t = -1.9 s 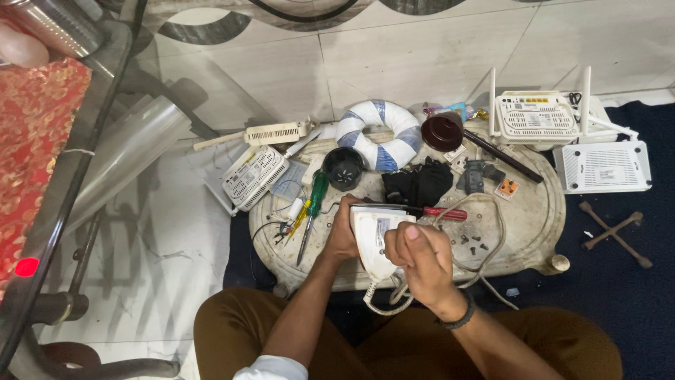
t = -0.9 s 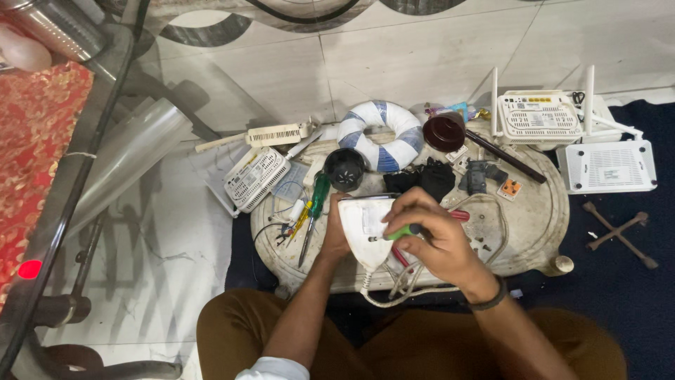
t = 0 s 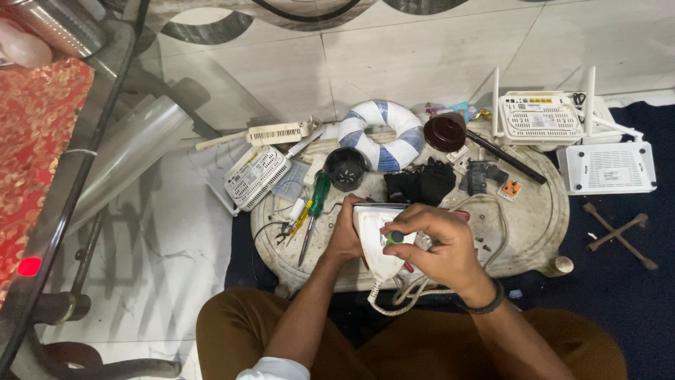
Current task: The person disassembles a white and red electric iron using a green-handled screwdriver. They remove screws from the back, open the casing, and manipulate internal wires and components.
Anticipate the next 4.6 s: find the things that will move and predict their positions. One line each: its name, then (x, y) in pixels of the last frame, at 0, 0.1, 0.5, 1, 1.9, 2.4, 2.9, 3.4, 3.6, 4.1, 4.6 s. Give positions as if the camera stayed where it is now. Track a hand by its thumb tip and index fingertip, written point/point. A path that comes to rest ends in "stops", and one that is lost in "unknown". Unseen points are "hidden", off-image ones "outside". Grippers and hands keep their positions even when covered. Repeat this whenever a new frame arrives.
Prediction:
light green-handled screwdriver: (394, 237) (392, 242) (390, 246) (406, 230) (390, 242) (398, 234) (397, 240) (403, 239) (398, 245) (399, 230) (390, 236)
left hand: (387, 242)/(365, 204) (387, 239)/(365, 204) (385, 237)/(362, 206) (384, 234)/(361, 204) (383, 232)/(359, 204) (384, 236)/(362, 205) (383, 233)/(360, 205) (383, 235)/(360, 204) (383, 228)/(360, 202) (382, 232)/(359, 204) (384, 234)/(361, 203)
right hand: (388, 253)/(394, 231) (387, 255)/(388, 233) (400, 247)/(385, 238) (401, 240)/(408, 214) (394, 248)/(392, 235) (407, 238)/(394, 224) (396, 248)/(390, 223) (392, 246)/(392, 226) (396, 259)/(382, 229) (393, 242)/(398, 213) (398, 238)/(384, 222)

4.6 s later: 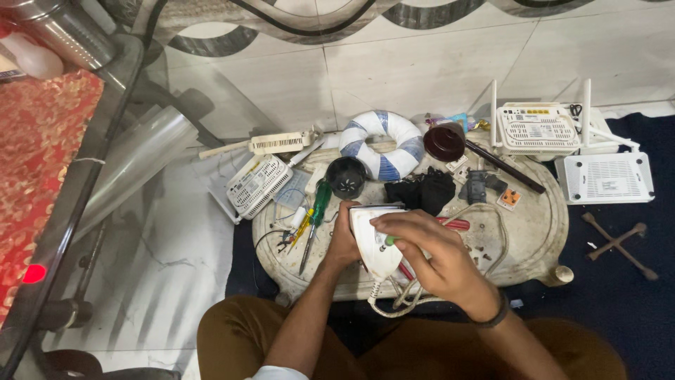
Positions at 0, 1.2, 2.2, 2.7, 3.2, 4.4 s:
right hand: (398, 243)/(385, 227) (399, 240)/(397, 223) (400, 242)/(394, 223) (391, 249)/(395, 224) (391, 242)/(393, 222) (394, 238)/(399, 221)

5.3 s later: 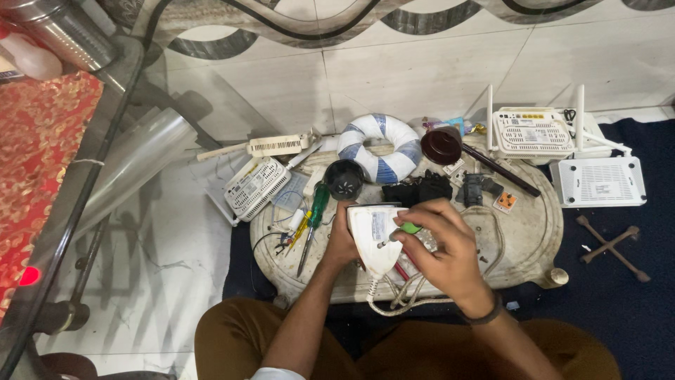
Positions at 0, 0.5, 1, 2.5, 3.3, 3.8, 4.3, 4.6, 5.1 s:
light green-handled screwdriver: (406, 229) (403, 231) (395, 234) (399, 234) (399, 234) (403, 232) (398, 239) stops
right hand: (396, 233)/(400, 208) (396, 240)/(398, 214) (398, 239)/(395, 219) (396, 246)/(401, 221) (393, 248)/(401, 224) (401, 236)/(409, 228) (398, 239)/(399, 228) (391, 255)/(394, 231) (398, 253)/(395, 234)

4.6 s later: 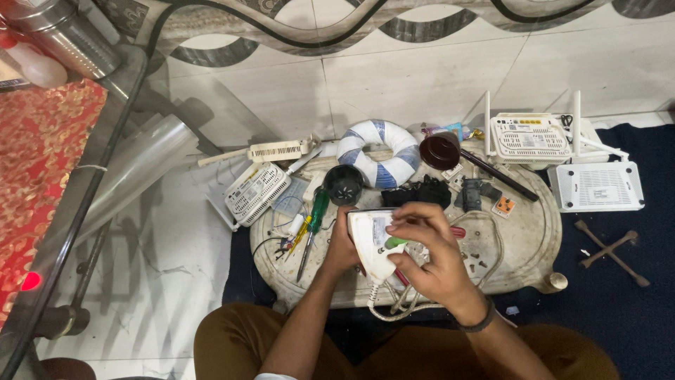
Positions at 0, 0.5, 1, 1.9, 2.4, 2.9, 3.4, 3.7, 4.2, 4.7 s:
right hand: (390, 256)/(393, 233) (396, 255)/(394, 236) (387, 257)/(394, 232) (389, 254)/(395, 226) (392, 244)/(395, 223) (393, 241)/(400, 206) (392, 247)/(393, 224) (390, 250)/(397, 221) (388, 253)/(394, 227) (395, 237)/(400, 218)

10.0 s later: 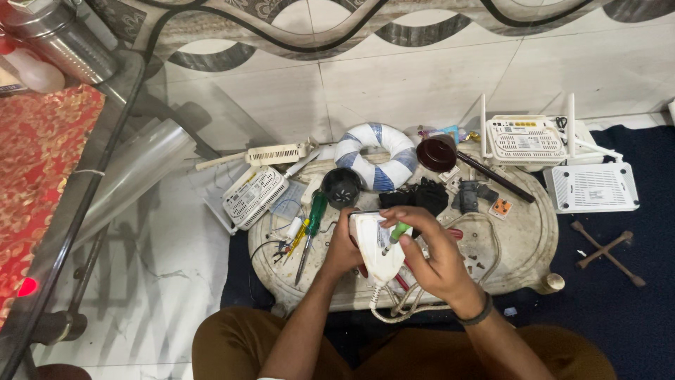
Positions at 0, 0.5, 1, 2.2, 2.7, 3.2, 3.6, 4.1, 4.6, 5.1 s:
right hand: (400, 240)/(398, 217) (388, 255)/(394, 222) (396, 241)/(399, 211) (396, 247)/(403, 225) (392, 244)/(401, 221) (394, 243)/(401, 218) (396, 242)/(403, 218) (394, 242)/(402, 220) (400, 242)/(395, 221) (394, 247)/(398, 215)

